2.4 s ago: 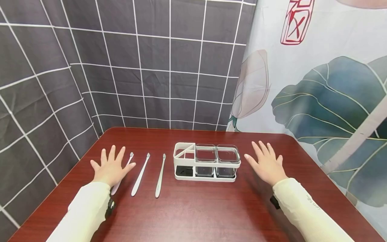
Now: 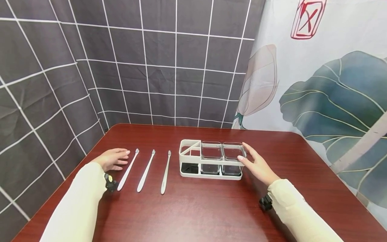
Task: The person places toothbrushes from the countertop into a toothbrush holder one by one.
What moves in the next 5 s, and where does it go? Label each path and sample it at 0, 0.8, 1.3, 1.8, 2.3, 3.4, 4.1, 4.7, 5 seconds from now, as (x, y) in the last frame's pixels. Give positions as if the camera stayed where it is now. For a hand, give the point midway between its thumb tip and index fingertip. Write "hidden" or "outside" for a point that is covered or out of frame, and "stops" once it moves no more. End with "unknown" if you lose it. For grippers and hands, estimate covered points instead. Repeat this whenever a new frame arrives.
pink toothbrush: (128, 170) (128, 170) (128, 170) (130, 170) (129, 170) (139, 148) (151, 133) (165, 127) (171, 124)
left hand: (129, 153) (133, 156) (135, 158) (136, 160) (136, 161) (142, 133) (148, 118) (161, 112) (165, 109)

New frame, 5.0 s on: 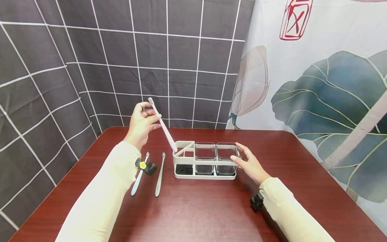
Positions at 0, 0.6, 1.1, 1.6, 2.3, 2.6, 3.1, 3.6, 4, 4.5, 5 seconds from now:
pink toothbrush: (163, 125) (174, 127) (178, 130) (182, 136) (185, 142) (185, 145) (186, 148) stops
left hand: (158, 111) (170, 114) (175, 118) (180, 125) (184, 132) (185, 135) (186, 139) (186, 141) (186, 141) (183, 137) (167, 131)

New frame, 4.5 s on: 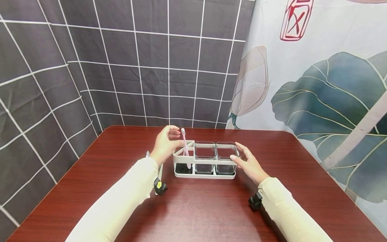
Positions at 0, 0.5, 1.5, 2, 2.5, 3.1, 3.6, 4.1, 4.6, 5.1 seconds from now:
light blue toothbrush: (147, 155) (147, 155) (147, 155) (147, 155) (147, 155) (147, 155) (147, 155) (139, 170) stops
left hand: (183, 136) (167, 130) (149, 136) (146, 143) (145, 151) (145, 156) (147, 159) stops

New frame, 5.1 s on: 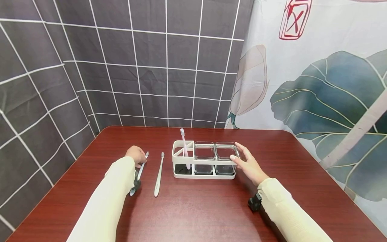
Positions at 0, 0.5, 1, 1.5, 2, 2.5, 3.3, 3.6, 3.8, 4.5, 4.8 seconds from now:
light blue toothbrush: (140, 173) (138, 172) (139, 168) (140, 159) (146, 150) (151, 141) (159, 131) (166, 130) (169, 132) (177, 137) (180, 141)
left hand: (146, 163) (145, 161) (144, 152) (144, 141) (145, 131) (147, 123) (149, 114) (156, 115) (160, 116) (170, 123) (174, 126)

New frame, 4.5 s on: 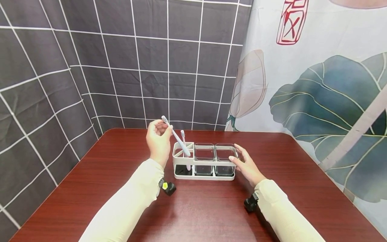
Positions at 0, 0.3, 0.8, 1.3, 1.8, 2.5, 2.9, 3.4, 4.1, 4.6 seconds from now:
light blue toothbrush: (177, 138) (180, 142) (183, 148) (185, 151) stops
left hand: (170, 124) (174, 127) (181, 134) (183, 138) (184, 140) (185, 141) (183, 140) (175, 135) (160, 136) (161, 144)

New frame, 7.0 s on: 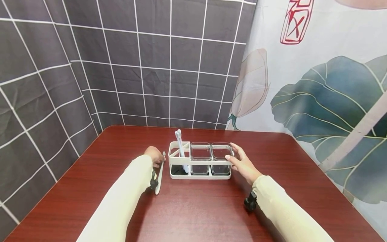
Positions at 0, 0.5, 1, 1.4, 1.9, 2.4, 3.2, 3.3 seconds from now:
pale green toothbrush: (161, 173) (161, 174) (160, 173) (159, 174) (159, 173) (157, 171) (156, 160) (155, 157)
left hand: (166, 162) (165, 162) (163, 162) (164, 163) (163, 162) (162, 159) (156, 145) (154, 142)

